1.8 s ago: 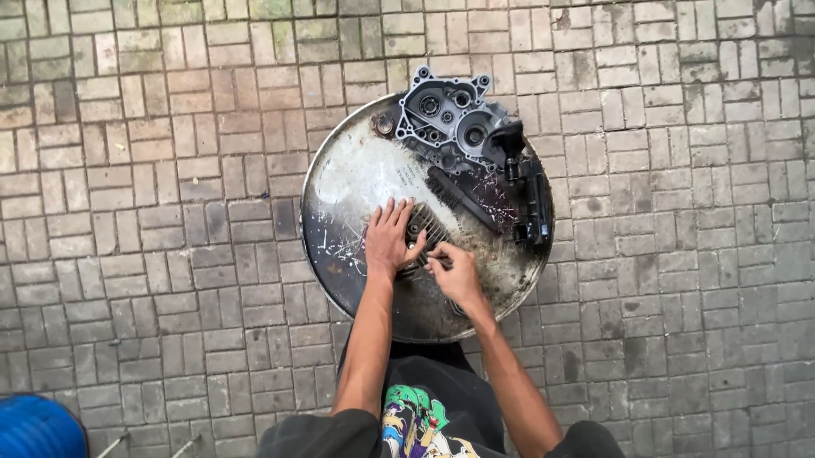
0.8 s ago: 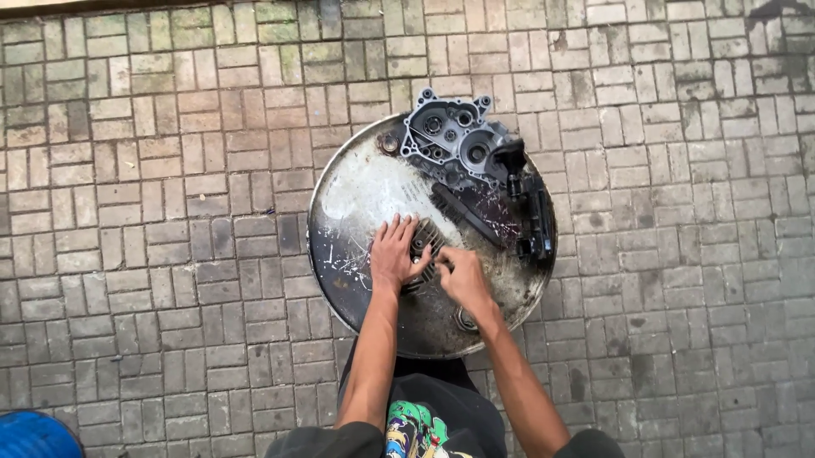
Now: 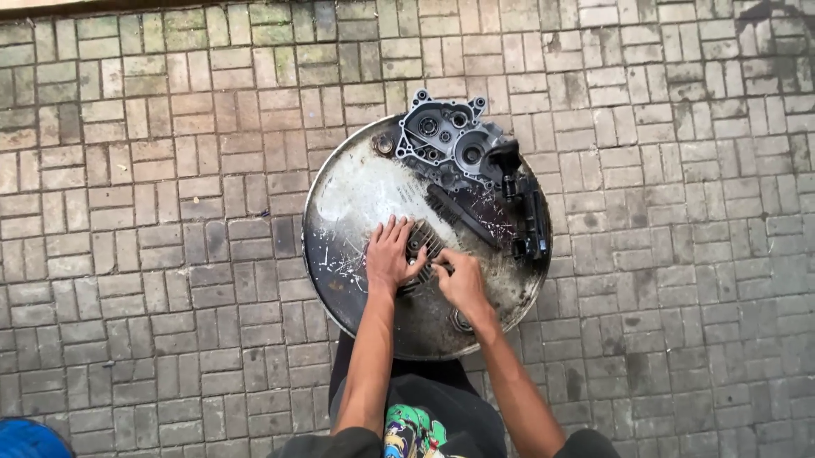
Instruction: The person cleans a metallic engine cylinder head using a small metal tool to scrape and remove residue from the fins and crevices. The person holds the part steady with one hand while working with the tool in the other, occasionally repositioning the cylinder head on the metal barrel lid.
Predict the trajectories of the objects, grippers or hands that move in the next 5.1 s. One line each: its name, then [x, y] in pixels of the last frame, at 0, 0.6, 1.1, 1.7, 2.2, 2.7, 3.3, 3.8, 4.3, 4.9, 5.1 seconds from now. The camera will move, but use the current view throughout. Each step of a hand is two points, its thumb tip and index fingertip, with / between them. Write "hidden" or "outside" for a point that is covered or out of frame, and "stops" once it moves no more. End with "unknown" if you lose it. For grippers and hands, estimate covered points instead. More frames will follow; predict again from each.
thin metal scraping tool: [442, 265] [447, 268] [450, 267] [479, 256] [431, 248] [445, 240] [419, 248] [422, 245] [433, 243] [431, 240] [427, 247]
right hand: [433, 270]/[432, 269] [435, 270]/[437, 270] [435, 270]/[436, 269] [469, 249]/[471, 244] [422, 245]/[419, 250] [438, 238]/[437, 236] [416, 252]/[415, 250] [419, 249]/[416, 248] [423, 246]/[420, 243] [424, 244]/[419, 241] [422, 251]/[418, 251]

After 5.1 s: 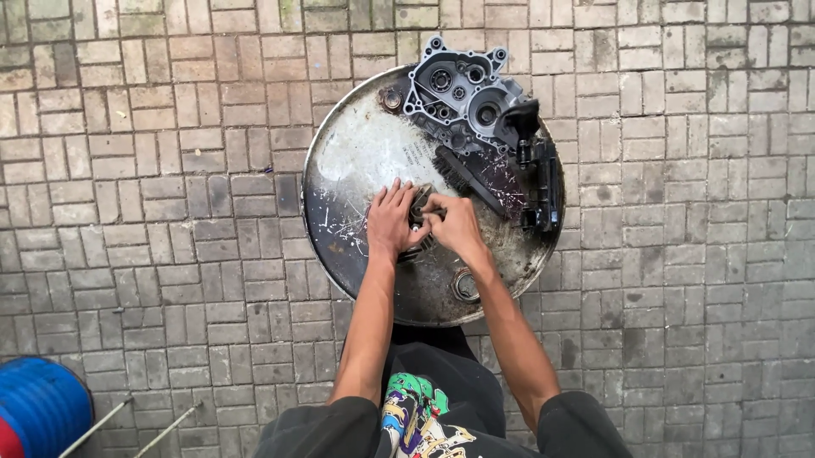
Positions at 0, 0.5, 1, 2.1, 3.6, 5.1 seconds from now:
thin metal scraping tool: [433, 212] [429, 218] [430, 211] [434, 203] [433, 207] [462, 222]
right hand: [427, 217]/[422, 215] [424, 222]/[422, 221] [427, 211]/[423, 212] [427, 205]/[425, 207] [427, 213]/[422, 212] [454, 213]/[451, 210]

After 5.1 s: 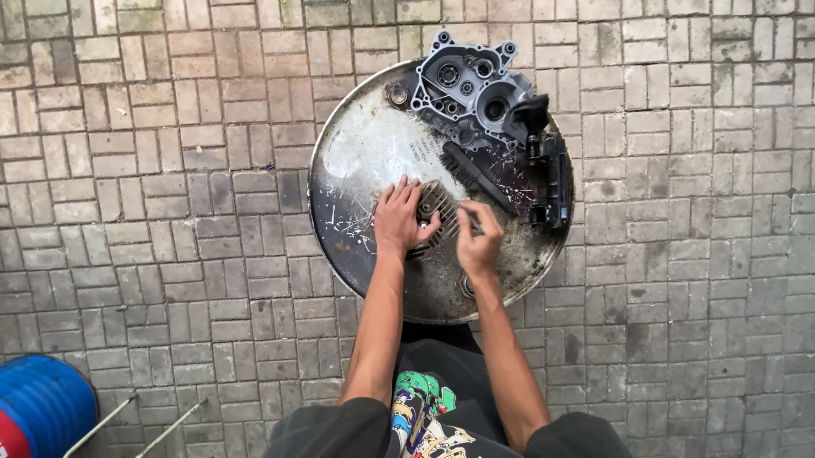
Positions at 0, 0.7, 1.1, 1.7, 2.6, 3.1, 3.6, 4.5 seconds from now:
finned metal cylinder head: [424, 218] [425, 219] [426, 221] [417, 217] [405, 198] [402, 207] stops
thin metal scraping tool: [470, 219] [469, 233] [470, 228] [471, 228] [467, 230] [469, 232] [474, 212] [435, 190]
left hand: [438, 215]/[423, 186] [439, 216]/[424, 186] [447, 225]/[427, 178] [410, 256]/[384, 190] [426, 234]/[390, 198] [426, 246]/[368, 197] stops
right hand: [462, 211]/[459, 207] [463, 226]/[461, 203] [460, 225]/[459, 204] [459, 226]/[458, 207] [457, 225]/[456, 208] [463, 221]/[455, 206] [464, 211]/[462, 204] [429, 189]/[430, 193]

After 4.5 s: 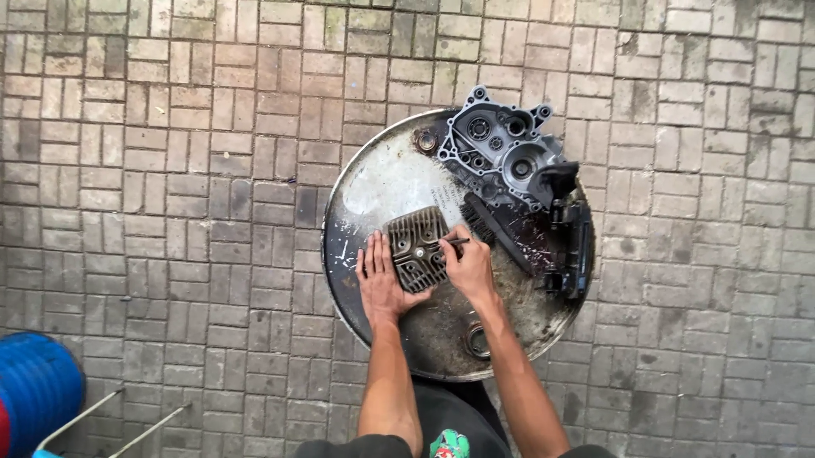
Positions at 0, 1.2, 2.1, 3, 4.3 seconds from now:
thin metal scraping tool: [450, 242] [463, 240] [470, 236] [462, 235] [462, 233]
right hand: [443, 240]/[444, 243] [462, 240]/[460, 242] [481, 225]/[473, 232] [469, 228]/[465, 234] [471, 226]/[466, 234]

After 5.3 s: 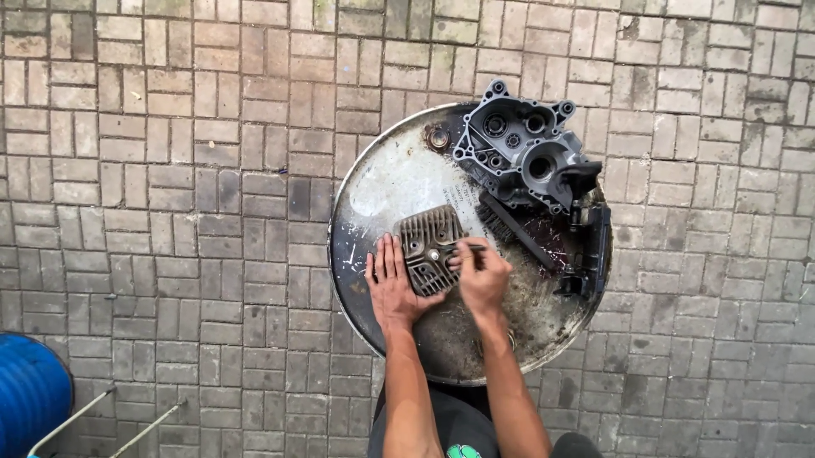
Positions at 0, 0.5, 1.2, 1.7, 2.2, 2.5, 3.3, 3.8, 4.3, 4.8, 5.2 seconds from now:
thin metal scraping tool: [465, 251] [471, 238] stops
right hand: [463, 243]/[458, 248] [481, 232]/[476, 238] [484, 232]/[483, 237] [471, 228]/[474, 242] [480, 230]/[475, 240] [481, 232]/[476, 242] [478, 235]/[483, 238] [475, 231]/[481, 236] [471, 236]/[475, 241] stops

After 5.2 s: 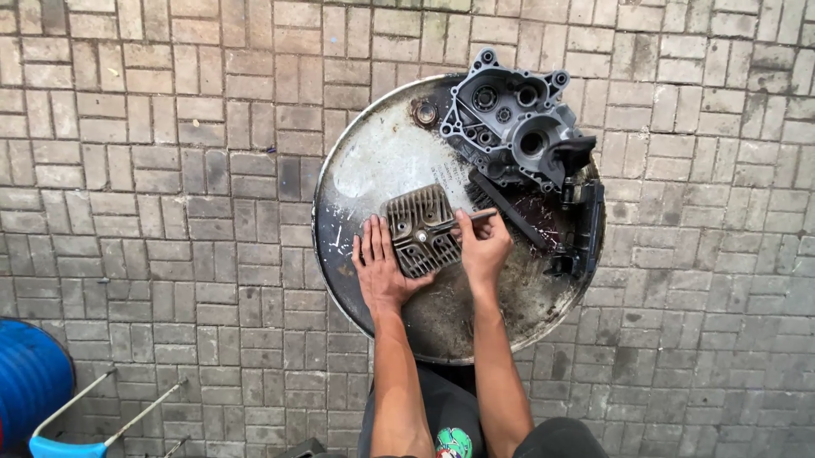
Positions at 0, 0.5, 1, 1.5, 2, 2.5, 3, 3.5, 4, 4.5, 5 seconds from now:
finned metal cylinder head: [422, 233] [423, 233] [422, 233] [423, 234] [422, 232] [426, 242] [415, 261] stops
thin metal scraping tool: [463, 219] [469, 215] [469, 212] [471, 213] [458, 217] [493, 223] [435, 286] [431, 281] [433, 283] [435, 288] [435, 290]
left hand: [437, 275]/[383, 218] [435, 274]/[382, 218] [434, 275]/[383, 217] [434, 274]/[382, 218] [434, 273]/[383, 218] [437, 284]/[388, 228] [379, 281]/[382, 243] [408, 307]/[391, 235] [419, 312]/[385, 245] stops
right hand: [459, 213]/[466, 223] [467, 208]/[472, 216] [469, 206]/[474, 213] [470, 208]/[473, 213] [444, 225]/[452, 206] [439, 248]/[457, 220] [432, 295]/[442, 280] [434, 285]/[442, 276] [442, 289]/[438, 293] [443, 298]/[440, 302] [444, 299]/[441, 305]

